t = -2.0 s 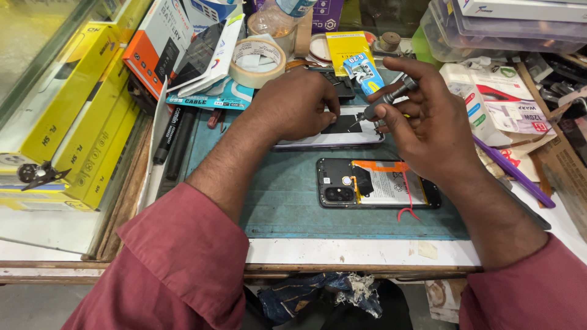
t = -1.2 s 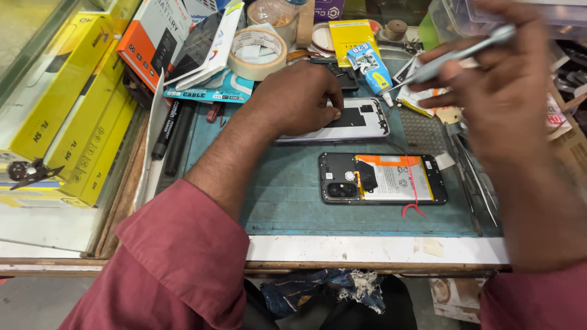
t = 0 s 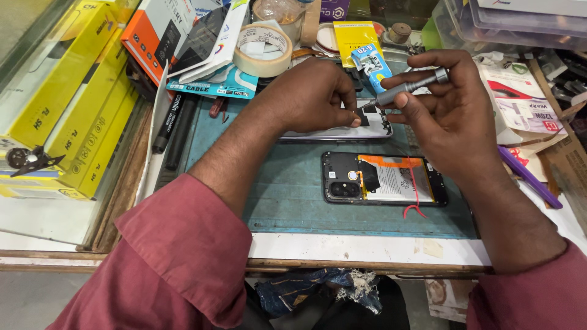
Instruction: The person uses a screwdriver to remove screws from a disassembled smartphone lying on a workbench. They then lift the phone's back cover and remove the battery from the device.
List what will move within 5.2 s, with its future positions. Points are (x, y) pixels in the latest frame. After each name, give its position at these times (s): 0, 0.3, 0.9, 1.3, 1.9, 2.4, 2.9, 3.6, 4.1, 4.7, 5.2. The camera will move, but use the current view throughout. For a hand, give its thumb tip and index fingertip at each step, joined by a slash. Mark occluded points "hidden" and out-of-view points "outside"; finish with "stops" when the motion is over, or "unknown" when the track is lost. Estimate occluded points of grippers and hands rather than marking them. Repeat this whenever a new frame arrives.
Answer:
gray precision screwdriver: (404, 89) (404, 88) (408, 88) (408, 87) (409, 89) (413, 87) (418, 91) (373, 130) (368, 132) (364, 134) (363, 134)
left hand: (356, 127)/(349, 114) (354, 123)/(350, 112) (350, 116)/(354, 108) (350, 115)/(353, 108) (355, 116)/(357, 110) (355, 117)/(361, 111) (379, 70)/(365, 102) (348, 123)/(348, 112) (345, 124)/(347, 113) (342, 122)/(347, 110) (342, 124)/(348, 108)
right hand: (399, 98)/(416, 62) (400, 98)/(419, 62) (403, 96)/(422, 60) (403, 96)/(420, 60) (401, 96)/(422, 55) (403, 97)/(424, 52) (403, 99)/(434, 54) (367, 143)/(373, 92) (364, 145)/(367, 98) stops

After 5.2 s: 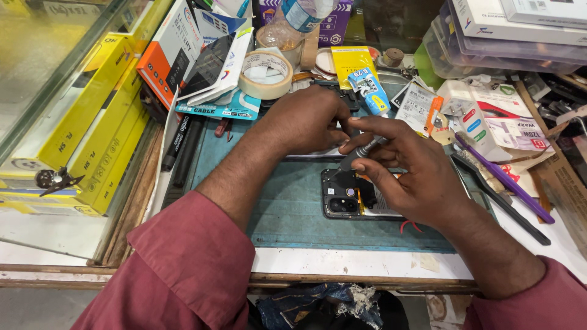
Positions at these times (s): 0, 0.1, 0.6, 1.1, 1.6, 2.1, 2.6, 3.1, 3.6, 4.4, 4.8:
left hand: (341, 143)/(346, 128) (341, 142)/(346, 128) (341, 143)/(344, 128) (349, 144)/(341, 131) (343, 143)/(342, 129) (344, 144)/(343, 131) (343, 144)/(344, 129) (343, 146)/(346, 137) (345, 145)/(344, 136) (341, 155)/(348, 132) (336, 164)/(336, 139)
right hand: (360, 164)/(358, 120) (359, 163)/(356, 121) (358, 165)/(354, 122) (355, 167)/(345, 119) (352, 166)/(348, 114) (350, 169)/(346, 117) (355, 169)/(350, 117) (354, 169)/(352, 113) (351, 170)/(348, 114) (352, 170)/(348, 114) (348, 173)/(348, 120)

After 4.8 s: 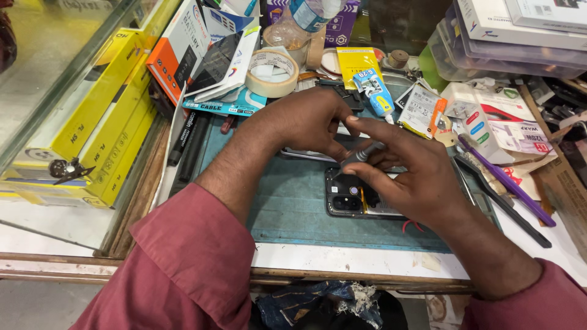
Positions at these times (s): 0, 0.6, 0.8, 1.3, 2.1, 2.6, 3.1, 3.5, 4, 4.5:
gray precision screwdriver: (360, 157) (363, 154) (361, 154) (403, 123) (406, 121) (402, 124) (400, 124) (368, 150) (361, 156) (356, 160)
left hand: (339, 162)/(339, 137) (334, 173)/(352, 134) (333, 173)/(352, 134) (339, 148)/(352, 148) (350, 153)/(353, 147) (348, 151)/(354, 148) (348, 149)/(362, 147) (334, 166)/(334, 148) (330, 176)/(324, 155) (328, 174)/(321, 154)
right hand: (352, 171)/(353, 118) (356, 170)/(358, 117) (354, 169)/(358, 116) (387, 130)/(414, 80) (393, 126)/(423, 83) (389, 132)/(418, 77) (388, 134)/(416, 75) (363, 164)/(374, 114) (357, 171)/(358, 120) (354, 176)/(351, 119)

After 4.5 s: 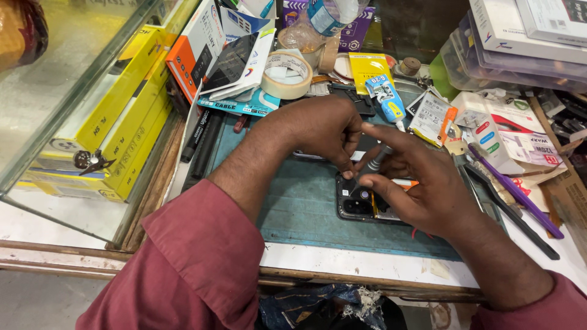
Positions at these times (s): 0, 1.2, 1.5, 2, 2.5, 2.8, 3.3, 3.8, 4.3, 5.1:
gray precision screwdriver: (372, 165) (402, 150) hidden hidden hidden hidden hidden hidden (474, 133) (451, 160)
left hand: (341, 178)/(336, 157) (348, 179)/(342, 156) (365, 173)/(344, 153) (365, 173)/(345, 155) (365, 175)/(350, 156) (366, 173)/(349, 154) (363, 172)/(346, 153) (363, 166)/(344, 150) (361, 150)/(350, 141) (363, 152)/(355, 143)
right hand: (369, 181)/(370, 125) (403, 157)/(408, 112) outside outside outside outside outside outside (465, 142)/(455, 106) (451, 168)/(426, 149)

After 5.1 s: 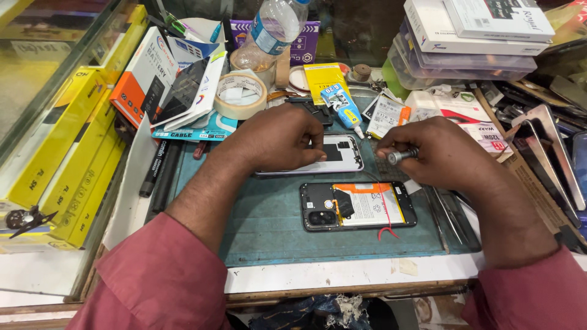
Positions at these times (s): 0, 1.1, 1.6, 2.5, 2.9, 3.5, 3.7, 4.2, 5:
gray precision screwdriver: (404, 156) (401, 165) (405, 164) (405, 155) (409, 148) (383, 162) (376, 158) hidden hidden
white phone back cover: (316, 157) (316, 157) (316, 157) (321, 154) (307, 153) (307, 153) (307, 153) (310, 152) (345, 152)
transparent phone case: hidden hidden hidden hidden (307, 171) (310, 171) (312, 171) (315, 171) (349, 175)
left hand: (319, 161)/(312, 153) (319, 166)/(314, 157) (319, 166)/(316, 157) (313, 180)/(314, 160) (308, 140)/(296, 125) (301, 180)/(311, 130) (302, 176)/(311, 130) (308, 177)/(313, 126) (318, 184)/(335, 124)
right hand: (405, 163)/(380, 149) (395, 176)/(382, 162) (399, 174)/(392, 161) (400, 167)/(390, 151) (405, 157)/(392, 144) (380, 172)/(375, 156) (377, 163)/(378, 146) (361, 174)/(365, 164) (405, 119)/(387, 108)

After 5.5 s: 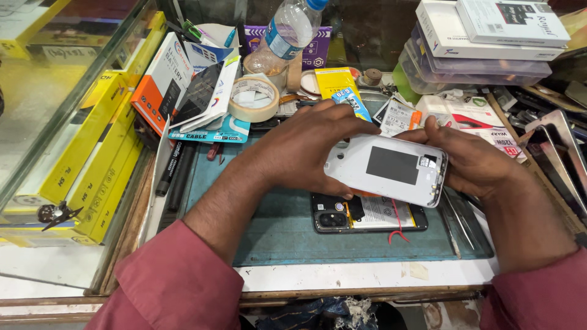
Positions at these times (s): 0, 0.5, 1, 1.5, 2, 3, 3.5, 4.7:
white phone back cover: (385, 169) (386, 167) (384, 168) (386, 156) (376, 139) (318, 160) stops
opened black smartphone with exposed battery: (369, 211) (369, 211) (369, 211) (369, 211) (369, 211) (369, 211) (380, 209) (347, 170)
transparent phone case: (385, 179) (365, 176) (343, 174) (318, 171) (318, 171) (318, 171) hidden hidden
left hand: (342, 202)/(375, 131) (346, 197)/(374, 117) (351, 139)/(362, 126) (351, 127)/(353, 116) (345, 118)/(334, 106) (300, 142)/(294, 128) (358, 182)/(350, 160) (360, 184)/(373, 171)
right hand: (431, 118)/(393, 143) (426, 130)/(383, 148) (424, 141)/(385, 153) (429, 136)/(407, 162) (427, 115)/(392, 140) (403, 215)/(392, 176) (413, 234)/(403, 183) (379, 151)/(393, 131)

